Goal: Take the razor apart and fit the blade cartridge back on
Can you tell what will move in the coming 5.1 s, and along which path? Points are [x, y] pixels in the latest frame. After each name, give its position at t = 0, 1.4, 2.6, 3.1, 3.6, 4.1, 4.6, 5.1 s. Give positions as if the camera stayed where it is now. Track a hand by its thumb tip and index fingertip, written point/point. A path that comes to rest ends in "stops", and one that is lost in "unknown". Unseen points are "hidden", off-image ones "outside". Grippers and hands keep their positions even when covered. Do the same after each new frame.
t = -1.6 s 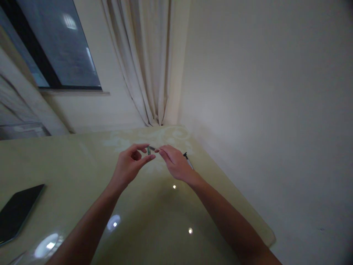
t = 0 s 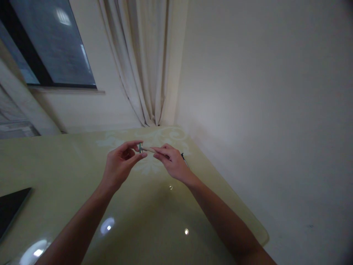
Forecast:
right hand: [153, 154]/[148, 148] [154, 153]/[150, 148] [160, 151]/[152, 142] [160, 153]/[152, 139] [157, 152]/[151, 140] [155, 151]/[149, 145] [155, 152]/[151, 147] [155, 153]/[151, 148]

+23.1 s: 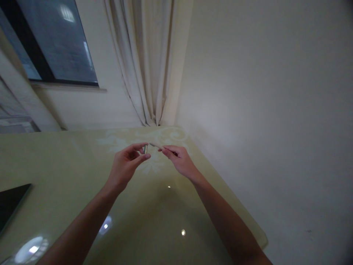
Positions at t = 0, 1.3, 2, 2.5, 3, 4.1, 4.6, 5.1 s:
right hand: [160, 150]/[155, 152] [158, 154]/[156, 158] stops

